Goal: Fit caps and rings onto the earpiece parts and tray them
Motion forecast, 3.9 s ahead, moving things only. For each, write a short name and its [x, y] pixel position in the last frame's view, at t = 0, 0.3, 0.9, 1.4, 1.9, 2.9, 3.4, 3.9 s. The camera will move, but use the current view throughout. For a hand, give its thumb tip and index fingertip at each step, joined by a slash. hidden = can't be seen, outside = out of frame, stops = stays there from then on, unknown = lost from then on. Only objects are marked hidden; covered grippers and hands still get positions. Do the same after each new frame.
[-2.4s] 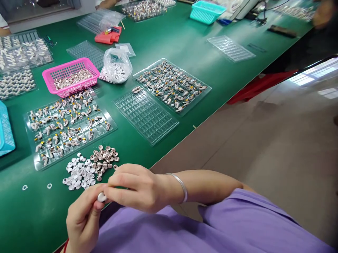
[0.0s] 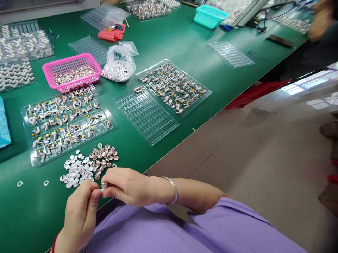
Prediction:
white earpiece with metallic cap: [104, 187] [105, 189] [104, 192] [102, 191] [107, 195] [99, 181] [99, 179] [99, 182]
left hand: [98, 188]/[101, 198] [101, 191]/[103, 209] [103, 195]/[105, 210] [94, 190]/[102, 207] [103, 193]/[104, 218] [99, 184]/[104, 194] [95, 182]/[96, 176] [96, 182]/[99, 175]
right hand: [100, 197]/[105, 193] [102, 195]/[109, 198] [107, 192]/[110, 201] [100, 204]/[106, 195] [106, 196]/[112, 204] [100, 187]/[96, 184] [98, 184]/[101, 183] [93, 193]/[96, 183]

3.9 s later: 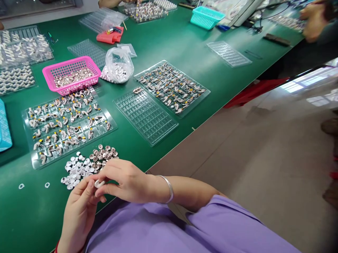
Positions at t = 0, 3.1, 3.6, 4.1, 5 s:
white earpiece with metallic cap: [99, 183] hidden [134, 97] stops
white earpiece with yellow tab: hidden hidden hidden [86, 155] [96, 189]
small white ring: hidden hidden hidden [75, 191] [90, 189]
right hand: [94, 194]/[97, 184] [122, 91]/[123, 86] [101, 120]/[97, 121] [89, 153]/[84, 154] [93, 192]/[90, 192]

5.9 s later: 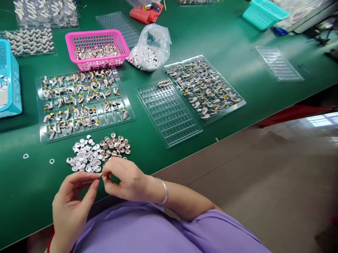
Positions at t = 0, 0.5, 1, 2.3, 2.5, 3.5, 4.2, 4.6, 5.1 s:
white earpiece with yellow tab: [102, 176] [109, 177] [109, 189] [112, 185] [124, 165] [109, 173] stops
small white ring: [100, 179] [103, 181] [106, 197] [104, 197] [110, 191] hidden hidden hidden hidden
small white round cap: hidden hidden hidden hidden hidden [93, 166] [102, 176] stops
left hand: [97, 182]/[92, 176] [99, 185]/[95, 180] [103, 194]/[102, 197] [97, 198]/[100, 202] [98, 193]/[104, 195] [92, 168]/[93, 161] [103, 178]/[101, 172] [103, 180]/[104, 173] [104, 181]/[104, 175]
right hand: [106, 177]/[104, 182] [108, 183]/[107, 182] [107, 200]/[106, 194] [110, 196]/[111, 188] [119, 170]/[121, 170] [106, 178]/[108, 177] [105, 178]/[109, 176] [106, 176]/[110, 175] [106, 176]/[111, 176]

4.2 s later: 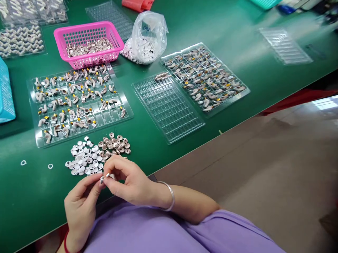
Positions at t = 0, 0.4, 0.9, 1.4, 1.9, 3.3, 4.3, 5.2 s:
white earpiece with yellow tab: [109, 176] [110, 175] [111, 176] [113, 184] [114, 178] [114, 178] [111, 181] [133, 165]
left hand: [103, 181]/[100, 176] [103, 184]/[103, 176] [104, 185]/[104, 178] [104, 185]/[102, 175] [106, 188]/[107, 181] [103, 188]/[107, 184] [102, 184]/[102, 181] [105, 155]/[103, 153]
right hand: [104, 182]/[108, 181] [105, 180]/[109, 179] [106, 180]/[111, 180] [111, 190]/[110, 189] [110, 183]/[114, 181] [107, 188]/[111, 181] [106, 188]/[108, 184] [128, 169]/[131, 169]

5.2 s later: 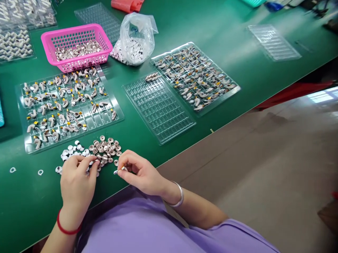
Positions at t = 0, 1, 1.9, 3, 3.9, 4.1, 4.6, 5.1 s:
white earpiece with yellow tab: [123, 169] [109, 170] [106, 171] [107, 179] [107, 178] [107, 178] [109, 190] [101, 185]
left hand: [96, 160]/[95, 158] [103, 180]/[100, 172] [99, 179]/[94, 172] [98, 186]/[101, 185] [102, 184]/[95, 175] [103, 184]/[96, 177] [104, 192]/[102, 189] [96, 187]/[91, 183]
right hand: [118, 173]/[120, 173] [104, 175]/[109, 174] [102, 176]/[107, 174] [101, 187]/[104, 182] [101, 180]/[102, 177] [101, 181]/[102, 179] [101, 194]/[103, 192] [107, 197]/[100, 176]

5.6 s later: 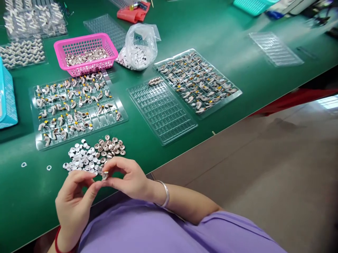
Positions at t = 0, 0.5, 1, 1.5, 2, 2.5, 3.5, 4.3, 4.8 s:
white earpiece with yellow tab: [105, 174] [105, 175] [104, 174] [109, 176] [104, 174] [104, 174] [104, 178] [104, 183] [99, 176]
left hand: [99, 181]/[95, 177] [102, 178]/[103, 177] [104, 182]/[107, 176] [101, 182]/[107, 177] [98, 181]/[100, 179] [100, 182]/[101, 181] [96, 182]/[97, 182] [100, 183]/[100, 177] [96, 183]/[97, 174]
right hand: [100, 187]/[104, 174] [104, 177]/[104, 176] [102, 183]/[100, 170] [102, 182]/[106, 174] [103, 179]/[101, 174] [104, 174]/[101, 176] [105, 176]/[110, 182] [101, 175]/[101, 179] [101, 180]/[99, 178]

